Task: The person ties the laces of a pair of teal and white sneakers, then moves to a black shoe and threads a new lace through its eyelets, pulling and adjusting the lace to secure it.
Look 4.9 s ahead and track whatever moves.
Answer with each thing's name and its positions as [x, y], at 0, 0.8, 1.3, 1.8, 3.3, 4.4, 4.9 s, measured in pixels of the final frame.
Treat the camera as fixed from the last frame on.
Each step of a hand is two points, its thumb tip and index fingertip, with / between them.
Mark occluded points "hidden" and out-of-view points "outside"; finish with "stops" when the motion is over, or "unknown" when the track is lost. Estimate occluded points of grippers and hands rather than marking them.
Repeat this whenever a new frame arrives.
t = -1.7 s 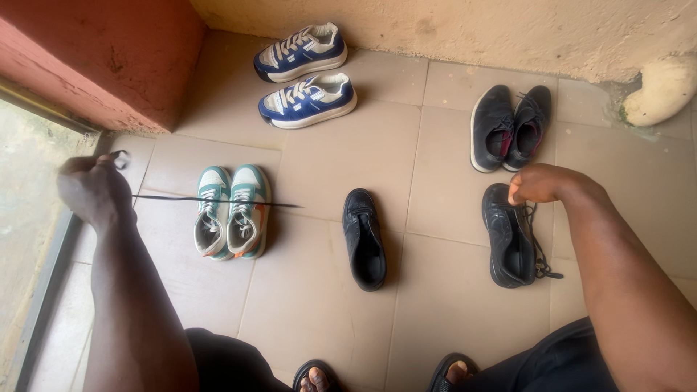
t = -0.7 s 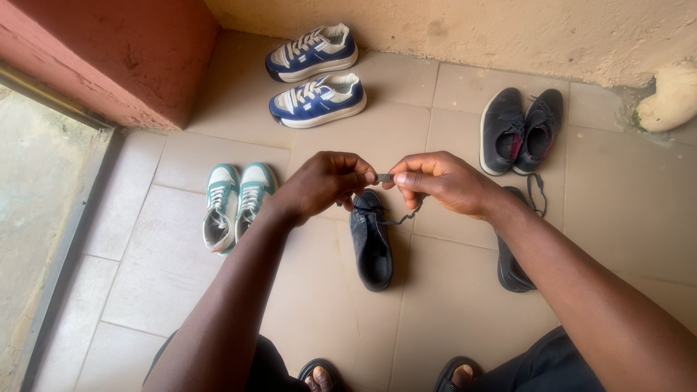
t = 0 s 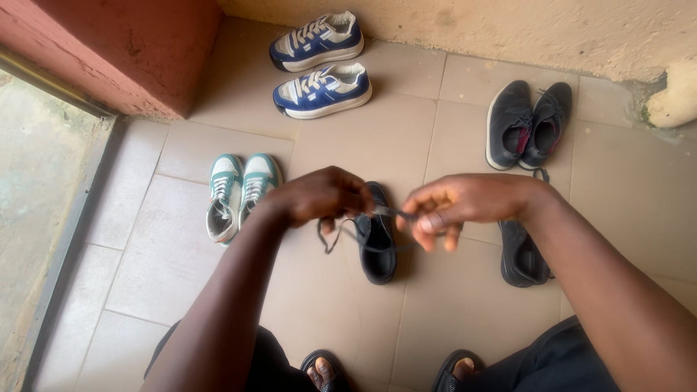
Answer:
loose black shoelace: [390, 212] [423, 235] [398, 177] [417, 156] [458, 134] [440, 165] [465, 133]
left hand: [369, 210]/[371, 218] [388, 227]/[394, 235] [379, 177]/[382, 185] [351, 181]/[355, 169] [369, 173]/[366, 171] [423, 183]/[422, 184] [381, 169]/[383, 169]
right hand: [423, 224]/[410, 227] [422, 206]/[421, 234] [410, 171]/[404, 165] [438, 144]/[431, 136] [490, 120]/[496, 102] [455, 156]/[456, 137] [498, 119]/[504, 99]

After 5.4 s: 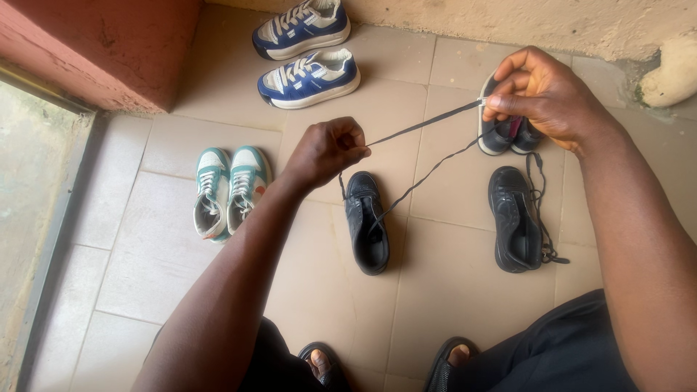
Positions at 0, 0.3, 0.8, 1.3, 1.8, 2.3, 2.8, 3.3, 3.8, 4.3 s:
loose black shoelace: [452, 113] [453, 113] [455, 114] [456, 109] [453, 115] [424, 160] [442, 134] [445, 126] [441, 125] [440, 130]
left hand: [369, 153]/[360, 151] [368, 158]/[358, 160] [372, 173]/[367, 166] [376, 142]/[369, 160] [381, 141]/[375, 138] [414, 179]/[413, 177] [376, 168]/[374, 169] [365, 153]/[363, 153] [367, 143]/[367, 144] [364, 164]/[361, 162]
right hand: [490, 98]/[496, 76] [489, 97]/[496, 76] [491, 96]/[499, 73] [491, 96]/[499, 73] [476, 107]/[479, 86] [439, 152]/[438, 130] [465, 124]/[466, 103] [472, 116]/[474, 96] stops

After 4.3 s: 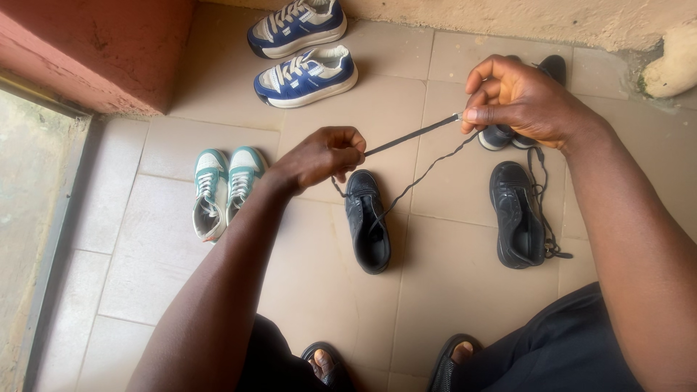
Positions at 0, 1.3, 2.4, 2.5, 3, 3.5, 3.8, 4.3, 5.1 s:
loose black shoelace: [437, 125] [447, 114] [408, 134] [411, 140] [412, 170] [401, 210] [400, 209] [405, 201] [426, 198]
left hand: [361, 162]/[358, 161] [357, 168]/[352, 169] [225, 175]/[233, 180] [218, 177]/[225, 181] [273, 165]/[274, 175] [343, 184]/[346, 184] [337, 183]/[337, 180] [361, 186]/[360, 189] [353, 195]/[351, 193]
right hand: [466, 112]/[470, 90] [487, 93]/[493, 68] [490, 114]/[496, 98] [496, 120]/[503, 104] [462, 157]/[464, 145] [361, 180]/[352, 164] [348, 174]/[349, 180] [363, 169]/[367, 163] [355, 185]/[361, 176]

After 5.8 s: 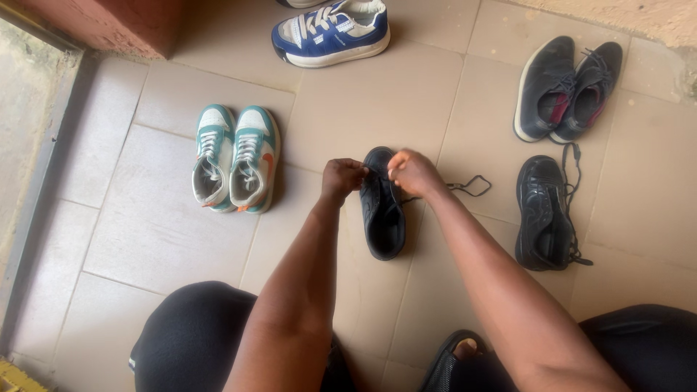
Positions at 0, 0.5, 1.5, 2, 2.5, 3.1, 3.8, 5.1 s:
right hand: [391, 174]/[392, 167] [390, 183]/[389, 172] [389, 185]/[389, 171] [388, 186]/[389, 169] [387, 186]/[389, 169] [385, 187]/[389, 171] [387, 185]/[389, 172] [400, 159]/[392, 169]

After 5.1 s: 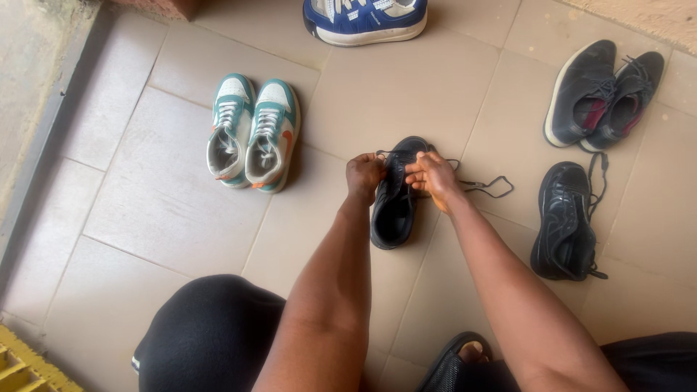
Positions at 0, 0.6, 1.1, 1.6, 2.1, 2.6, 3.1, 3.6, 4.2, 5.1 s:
left hand: [383, 155]/[385, 161] [391, 157]/[392, 161] [397, 159]/[393, 157] [401, 162]/[399, 158] [401, 164]/[398, 161] [410, 178]/[403, 161] [409, 174]/[406, 166] [407, 171]/[407, 163] [409, 164]/[403, 163] [408, 169]/[399, 161]
right hand: [426, 149]/[415, 159] [399, 172]/[415, 155] [401, 170]/[414, 156] [413, 177]/[418, 163] [413, 184]/[416, 167] [419, 177]/[421, 168] [417, 177]/[417, 167] [413, 182]/[420, 170] [415, 181]/[418, 168] [410, 186]/[416, 164]

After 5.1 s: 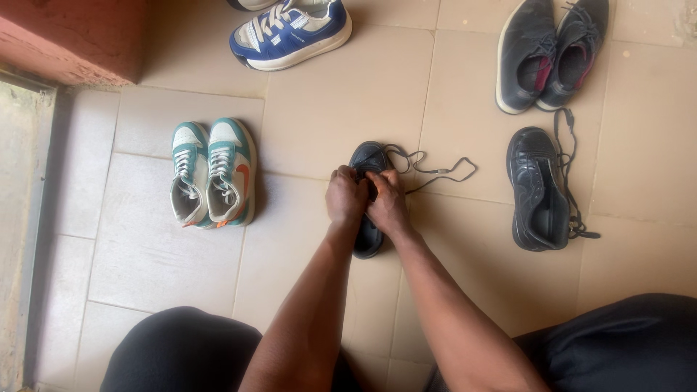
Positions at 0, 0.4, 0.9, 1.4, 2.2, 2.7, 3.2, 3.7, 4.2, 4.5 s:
loose black shoelace: [439, 172] [435, 173] [440, 171] [438, 170] [424, 178] [412, 174] [423, 174] [422, 156] [430, 159] [420, 162]
black leather sneaker: [368, 200] [366, 201] [363, 199] [363, 199] [365, 203] [372, 193] [382, 200] [373, 190] stops
left hand: [362, 180]/[352, 174] [357, 177]/[356, 175] [352, 170]/[354, 168] [354, 171]/[357, 167] [353, 179]/[347, 174] [353, 176]/[344, 169] [377, 238]/[365, 250] [365, 210]/[356, 205] [366, 203]/[361, 198] [367, 199]/[362, 196]
right hand: [368, 195]/[368, 172] [365, 198]/[368, 173] [367, 184]/[364, 173] [367, 189]/[364, 176] [381, 216]/[382, 215] [402, 368]/[401, 365] [364, 292]/[362, 283] [397, 210]/[399, 204] [378, 217]/[376, 220] [369, 239]/[374, 239]

